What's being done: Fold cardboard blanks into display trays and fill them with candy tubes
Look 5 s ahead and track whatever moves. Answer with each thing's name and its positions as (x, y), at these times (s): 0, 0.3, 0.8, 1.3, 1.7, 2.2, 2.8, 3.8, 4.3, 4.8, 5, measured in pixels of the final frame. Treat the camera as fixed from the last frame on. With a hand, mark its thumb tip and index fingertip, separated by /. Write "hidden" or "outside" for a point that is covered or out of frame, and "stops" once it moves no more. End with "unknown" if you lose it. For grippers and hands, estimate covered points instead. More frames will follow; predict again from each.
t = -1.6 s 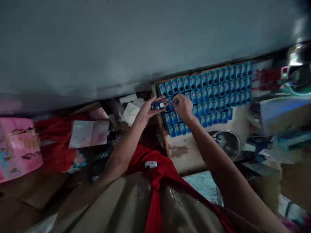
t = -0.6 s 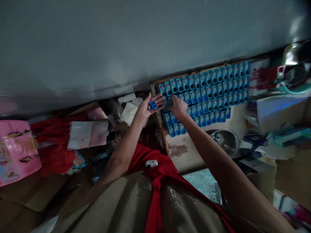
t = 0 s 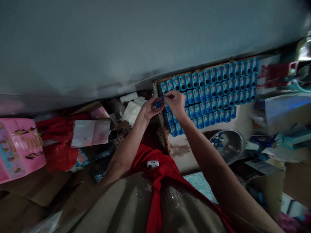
handful of blue candy tubes: (157, 104) (154, 100) (157, 99) (162, 97) (160, 93) (161, 92) (163, 92) (166, 90) (164, 93) hidden hidden
left hand: (155, 97)/(159, 98) (150, 91)/(158, 91) (153, 93)/(159, 91) (159, 93)/(164, 87) (157, 91)/(160, 81) (166, 97)/(166, 93) (161, 82)/(167, 83) (167, 77)/(175, 80) (165, 82)/(174, 82) (184, 85)/(184, 81) (190, 88)/(185, 79)
right hand: (165, 98)/(162, 97) (168, 93)/(168, 91) (157, 101)/(159, 102) (168, 100)/(165, 97) (172, 90)/(174, 87) (168, 100)/(164, 100) (177, 86)/(179, 84) (182, 86)/(183, 83) (169, 95)/(163, 92) (188, 84)/(188, 83) (188, 82)/(188, 78)

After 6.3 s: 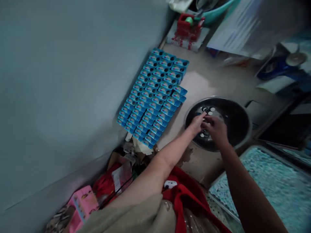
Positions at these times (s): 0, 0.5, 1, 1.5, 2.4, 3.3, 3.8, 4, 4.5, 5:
handful of blue candy tubes: hidden (207, 122) (120, 111) (122, 111) (125, 110) (131, 116) (128, 112) (129, 109) (133, 109) (144, 100)

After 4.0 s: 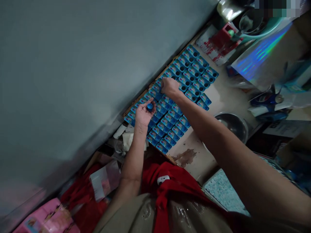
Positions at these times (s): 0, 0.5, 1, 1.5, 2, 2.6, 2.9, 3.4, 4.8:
handful of blue candy tubes: (150, 106) (156, 107) (173, 100) (162, 90) (163, 93) (164, 90) (157, 89) hidden hidden
left hand: (146, 104)/(150, 98) (156, 104)/(157, 101) (172, 94)/(172, 95) (161, 88)/(163, 84) (165, 90)/(166, 85) (165, 88)/(163, 85) (160, 86)/(156, 85) unknown
right hand: (163, 90)/(162, 89) (160, 102)/(156, 100) unknown

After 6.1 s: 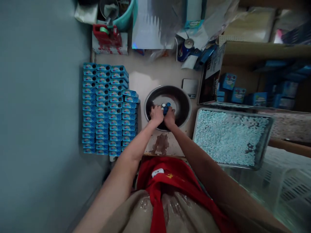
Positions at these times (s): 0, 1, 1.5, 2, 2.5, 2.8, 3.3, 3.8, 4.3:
handful of blue candy tubes: (164, 109) (129, 115) (101, 122) (106, 120) (110, 121) (101, 124) (97, 122) (98, 120) (102, 124)
blue candy tube: hidden hidden hidden (98, 113) (109, 98) (111, 100) hidden hidden hidden
left hand: (163, 110)/(164, 108) (126, 110)/(128, 109) (95, 118)/(95, 116) (102, 115)/(102, 114) (107, 115)/(106, 117) (96, 119)/(97, 117) (93, 117)/(92, 117) (93, 117)/(92, 112) (97, 120)/(95, 117)
right hand: (164, 115)/(168, 108) (131, 96)/(129, 93) (111, 94)/(109, 94) (103, 111)/(95, 114) (110, 100)/(108, 100) (111, 102)/(110, 101) (112, 100)/(111, 99) (101, 115)/(102, 113) (106, 116)/(108, 115)

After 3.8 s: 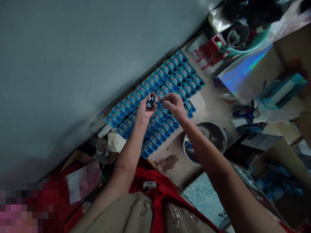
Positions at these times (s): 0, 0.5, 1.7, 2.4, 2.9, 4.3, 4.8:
handful of blue candy tubes: (152, 102) (151, 108) (148, 111) (149, 111) (165, 119) (166, 110) (161, 121)
left hand: (150, 95)/(155, 91) (150, 100)/(153, 97) (145, 103)/(150, 99) (147, 102)/(151, 101) (165, 110)/(170, 109) (165, 101)/(171, 99) (164, 111)/(168, 109)
right hand: (163, 101)/(164, 100) (165, 105)/(166, 106) unknown

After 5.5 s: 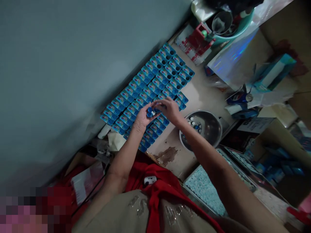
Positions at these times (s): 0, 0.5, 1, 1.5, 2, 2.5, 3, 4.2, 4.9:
handful of blue candy tubes: (151, 113) (146, 113) (148, 113) (146, 117) (146, 115) (158, 99) (170, 82) (173, 86) hidden
blue candy tube: hidden hidden hidden hidden hidden hidden hidden (191, 80) (185, 71)
left hand: (151, 103)/(155, 101) (146, 104)/(151, 101) (147, 104)/(153, 102) (146, 108)/(151, 106) (145, 105)/(153, 104) unknown
right hand: (160, 106)/(157, 105) (169, 101)/(168, 99) (160, 105)/(158, 103) (165, 108)/(163, 106) (163, 105)/(162, 102) (175, 108)/(172, 107) (191, 73)/(189, 71) (190, 82)/(186, 80) (182, 77)/(181, 73)

